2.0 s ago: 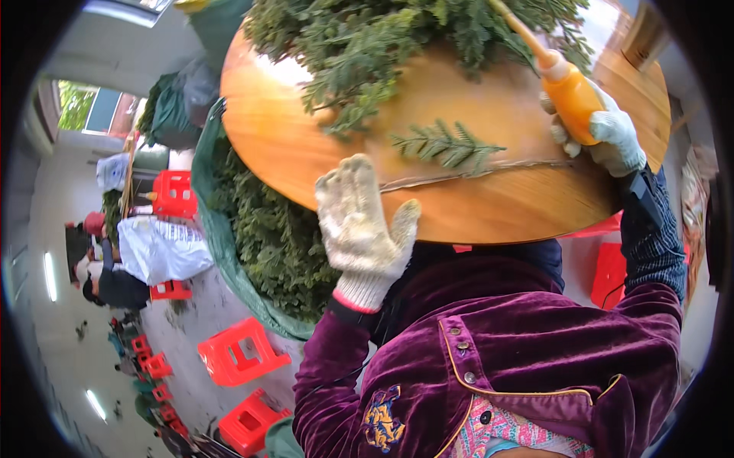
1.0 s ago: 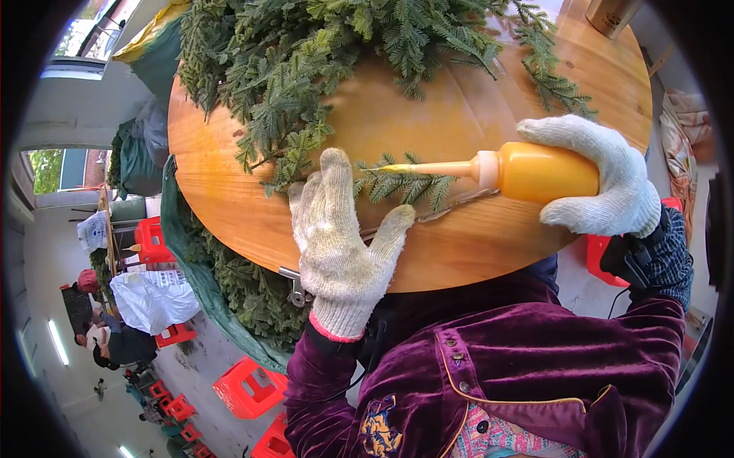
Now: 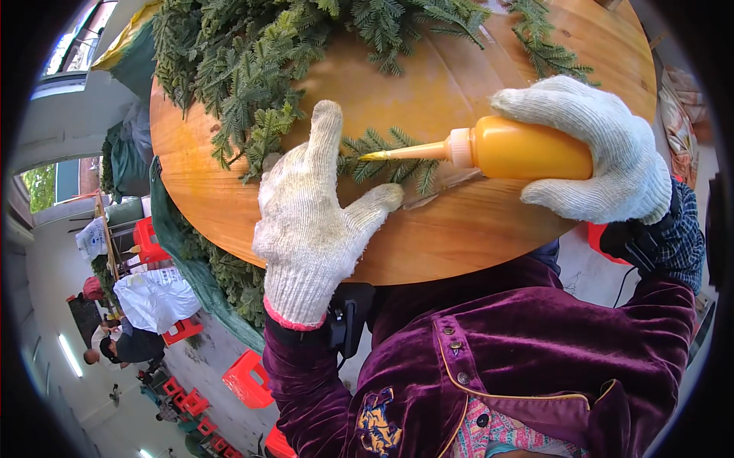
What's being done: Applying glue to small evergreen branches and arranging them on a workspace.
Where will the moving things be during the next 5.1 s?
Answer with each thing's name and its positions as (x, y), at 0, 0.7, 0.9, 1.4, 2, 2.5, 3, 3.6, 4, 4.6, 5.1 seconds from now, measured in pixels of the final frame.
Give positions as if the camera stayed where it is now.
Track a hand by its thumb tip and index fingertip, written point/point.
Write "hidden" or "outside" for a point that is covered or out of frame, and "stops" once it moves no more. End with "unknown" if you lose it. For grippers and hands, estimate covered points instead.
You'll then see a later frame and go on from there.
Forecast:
orange glue squeeze bottle: (510, 148) (507, 150) (510, 152) (530, 163) (539, 167) (524, 156) (555, 168) (575, 157) (590, 156) (616, 140) (547, 77)
small evergreen sprig: (388, 158) (386, 156) (391, 156) (392, 157) (392, 157) (393, 154) (394, 154) (391, 155) (392, 156) (400, 177) hidden
left hand: (384, 196)/(321, 110) (388, 186)/(307, 120) (388, 184)/(318, 121) (390, 186)/(333, 134) (390, 183)/(335, 132) (392, 182)/(336, 132) (390, 183)/(333, 136) (382, 187)/(329, 138) (380, 188)/(329, 140) (358, 191)/(339, 169) (242, 297)/(219, 277)
right hand: (541, 182)/(516, 104) (534, 175)/(507, 100) (548, 180)/(517, 111) (558, 195)/(535, 119) (554, 200)/(530, 105) (554, 186)/(526, 106) (585, 200)/(564, 125) (591, 187)/(574, 109) (603, 195)/(599, 114) (630, 188)/(607, 98) (576, 119)/(527, 65)

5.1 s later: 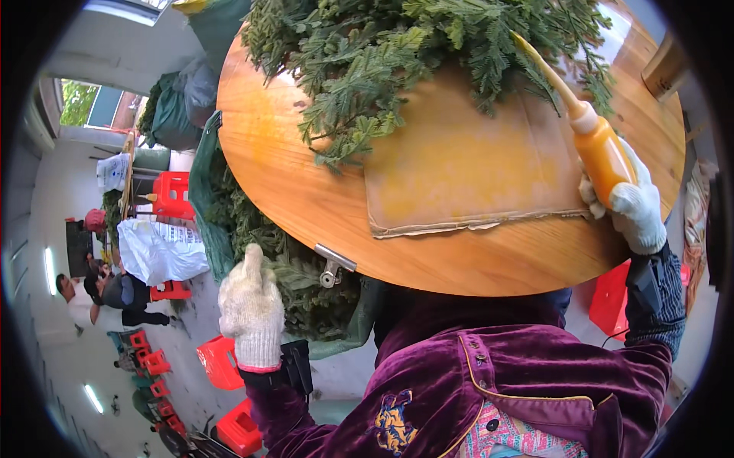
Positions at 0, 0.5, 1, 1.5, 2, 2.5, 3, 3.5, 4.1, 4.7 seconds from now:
orange glue squeeze bottle: (601, 151) (593, 161) (589, 164) (562, 190) (562, 193) (565, 200) (488, 168) (510, 185) (529, 114) (498, 186)
small evergreen sprig: hidden (371, 114) (394, 158) (388, 172) (428, 187) (428, 188) (424, 190) (436, 192) (448, 177) (444, 203)
left hand: (269, 272)/(255, 245) (359, 144)/(349, 94) (335, 146)/(340, 126) (338, 164)/(326, 151) (380, 181)/(370, 164) (381, 190)/(372, 154) (380, 191)/(380, 155) (398, 213)/(398, 175) (403, 214)/(405, 169) (420, 211)/(406, 180)
right hand: (616, 188)/(586, 137) (605, 199)/(580, 146) (600, 201)/(579, 150) (570, 230)/(569, 152) (568, 236)/(566, 157) (574, 245)/(571, 162) (507, 213)/(490, 134) (512, 231)/(510, 161) (553, 143)/(523, 116) (530, 215)/(503, 180)

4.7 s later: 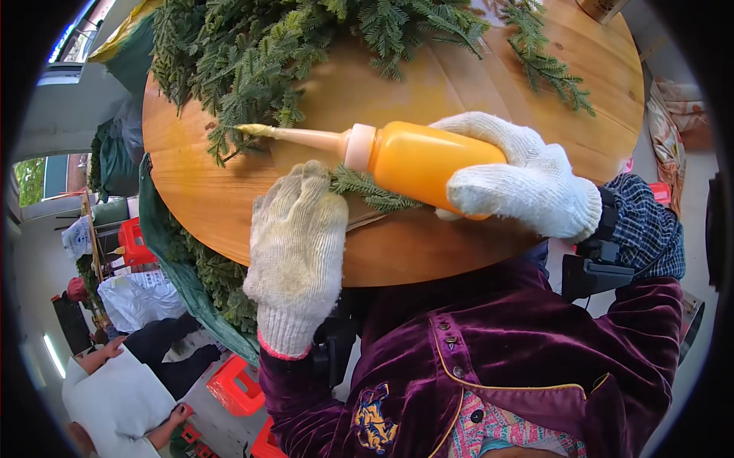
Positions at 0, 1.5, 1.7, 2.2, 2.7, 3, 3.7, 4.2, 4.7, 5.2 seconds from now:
orange glue squeeze bottle: (413, 160) (495, 221) (493, 219) (488, 214) (483, 211) (492, 214) (515, 221) (533, 222) (551, 206) (567, 202)
small evergreen sprig: (369, 189) (372, 178) (370, 177) (357, 174) (367, 175) (371, 175) (371, 176) (366, 178) stops
left hand: (343, 206)/(324, 176) (385, 211)/(316, 165) (386, 211)/(314, 166) (387, 209)/(289, 161) (385, 210)/(315, 160) (386, 208)/(317, 160) (385, 208)/(315, 159) (375, 216)/(311, 164) (359, 223)/(308, 169) (372, 317)/(365, 269)
right hand: (453, 189)/(425, 148) (504, 264)/(512, 190) (499, 258)/(510, 182) (502, 252)/(503, 182) (504, 257)/(488, 179) (508, 254)/(499, 176) (534, 259)/(528, 189) (547, 259)/(548, 183) (563, 240)/(562, 169) (580, 234)/(577, 162)

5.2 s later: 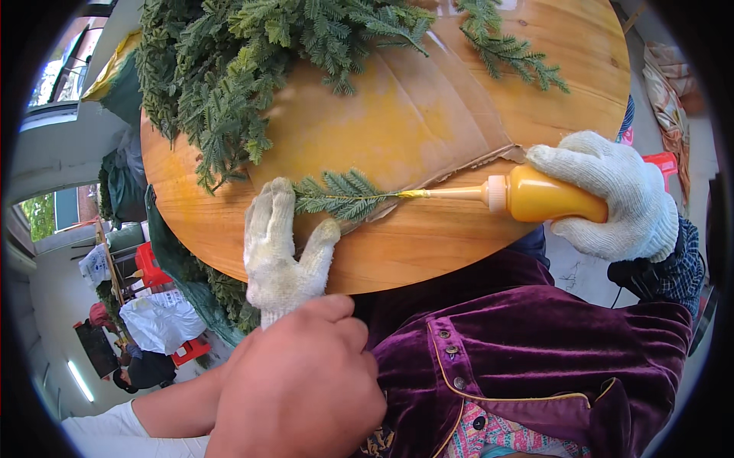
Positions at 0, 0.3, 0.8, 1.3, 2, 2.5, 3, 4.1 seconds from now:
orange glue squeeze bottle: (539, 194) (557, 148) (512, 96) (515, 86) (508, 102) (525, 91) (509, 64) outside
small evergreen sprig: (342, 196) (339, 196) (340, 217) hidden hidden hidden hidden hidden
small evergreen sprig: hidden hidden hidden hidden (274, 12) (305, 176) (295, 184) (295, 184)
left hand: (358, 322)/(348, 278) (330, 230)/(277, 188) (336, 235)/(316, 183) (232, 302)/(196, 283) (211, 62)/(194, 48) (251, 186)/(232, 173) (273, 229)/(237, 208) (261, 248)/(239, 230)
right hand: (562, 226)/(542, 149) (585, 183)/(544, 98) (540, 145)/(492, 78) (558, 126)/(497, 79) (596, 223)/(564, 142) (626, 276)/(624, 239) (593, 257)/(593, 257) (632, 259)/(634, 234)

